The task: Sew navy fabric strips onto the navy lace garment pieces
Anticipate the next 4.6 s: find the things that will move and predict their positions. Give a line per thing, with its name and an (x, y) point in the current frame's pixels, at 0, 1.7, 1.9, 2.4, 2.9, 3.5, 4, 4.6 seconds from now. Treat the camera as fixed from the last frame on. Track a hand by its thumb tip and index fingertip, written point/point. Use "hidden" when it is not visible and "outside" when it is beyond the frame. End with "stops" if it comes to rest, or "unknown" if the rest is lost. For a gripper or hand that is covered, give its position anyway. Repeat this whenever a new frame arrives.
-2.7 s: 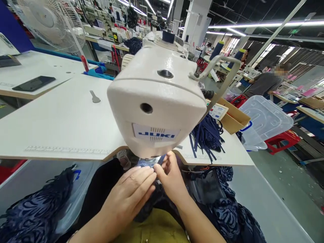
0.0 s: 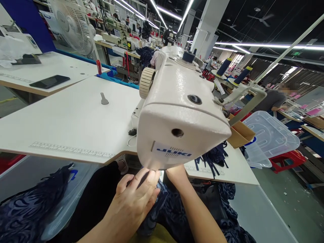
navy lace bra piece: (156, 199) (153, 198) (152, 204) (151, 210) (150, 212) (152, 230) (144, 197) (155, 200)
navy fabric strip: hidden hidden (175, 170) (174, 211) (174, 214) (141, 198) (132, 170) hidden
left hand: (158, 187)/(163, 177) (156, 193)/(161, 182) (156, 191)/(153, 174) (145, 194)/(149, 194) (145, 197)/(148, 196) (146, 208)/(141, 218) (130, 180)/(127, 174) (156, 193)/(165, 181)
right hand: (162, 157)/(156, 149) (165, 160)/(162, 162) (174, 176)/(168, 178) (162, 227)/(157, 225) (160, 230)/(156, 229) (157, 214)/(154, 210) (156, 180)/(155, 182) (166, 168)/(167, 169)

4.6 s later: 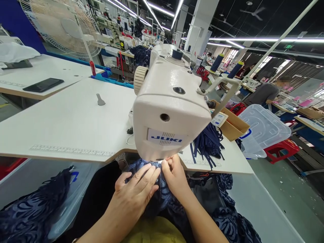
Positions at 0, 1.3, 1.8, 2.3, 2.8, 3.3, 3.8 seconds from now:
navy lace bra piece: (154, 189) (165, 180) (165, 182) (163, 191) (158, 189) stops
right hand: (164, 161)/(165, 162) (181, 166)/(183, 168) (192, 169)/(194, 172) (163, 167)/(162, 160) (165, 168)/(159, 159) (163, 162)/(157, 165) (163, 161)/(160, 169)

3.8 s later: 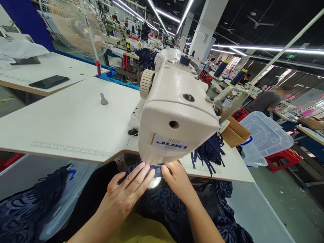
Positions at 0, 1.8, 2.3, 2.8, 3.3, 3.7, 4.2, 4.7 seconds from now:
navy lace bra piece: (159, 196) (179, 204) (181, 201) (157, 206) (151, 210) (150, 209) (158, 203) (152, 210)
navy fabric strip: hidden hidden hidden (118, 199) (113, 183) (107, 194) (117, 188) (116, 189)
right hand: (163, 165)/(161, 173) (201, 188)/(199, 191) (227, 170)/(225, 169) (161, 189)/(158, 186) (152, 191)/(145, 188) (150, 191)/(147, 196) (165, 187)/(161, 187) (156, 206)/(147, 199)

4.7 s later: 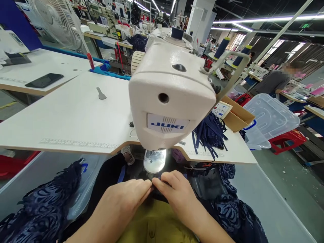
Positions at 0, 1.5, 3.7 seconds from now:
navy lace bra piece: (158, 190) (154, 181) (163, 177)
navy fabric strip: (122, 174) (172, 182) hidden
left hand: (150, 189)/(148, 193) (155, 193)/(160, 188) (159, 169)/(163, 158)
right hand: (161, 187)/(153, 181) (161, 189)/(162, 189) (163, 143)/(160, 146)

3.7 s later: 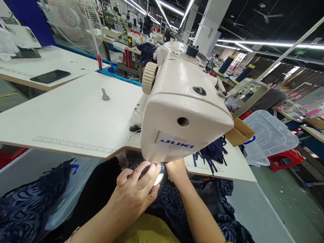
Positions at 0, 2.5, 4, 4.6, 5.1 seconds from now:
navy lace bra piece: (161, 192) (108, 195) (89, 194) stops
right hand: (163, 154)/(160, 156) (175, 186)/(173, 191) (159, 190)/(157, 191) (167, 186)/(161, 181) (165, 214)/(163, 201)

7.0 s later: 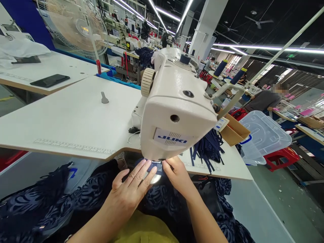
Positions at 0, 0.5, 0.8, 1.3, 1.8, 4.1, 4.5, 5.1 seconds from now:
navy fabric strip: hidden hidden hidden hidden hidden hidden (207, 153) (180, 160)
left hand: (149, 182)/(158, 169) (147, 182)/(156, 170) (148, 182)/(153, 168) (150, 182)/(155, 168) (127, 183)/(134, 183) (140, 182)/(155, 170) (137, 187)/(154, 176) (153, 181)/(159, 172)
right hand: (164, 161)/(162, 169) (163, 162)/(162, 171) (164, 162)/(158, 165) (168, 171)/(167, 174) (186, 181)/(185, 185) (195, 150)/(197, 150) (207, 151)/(205, 154) (182, 155)/(173, 159)

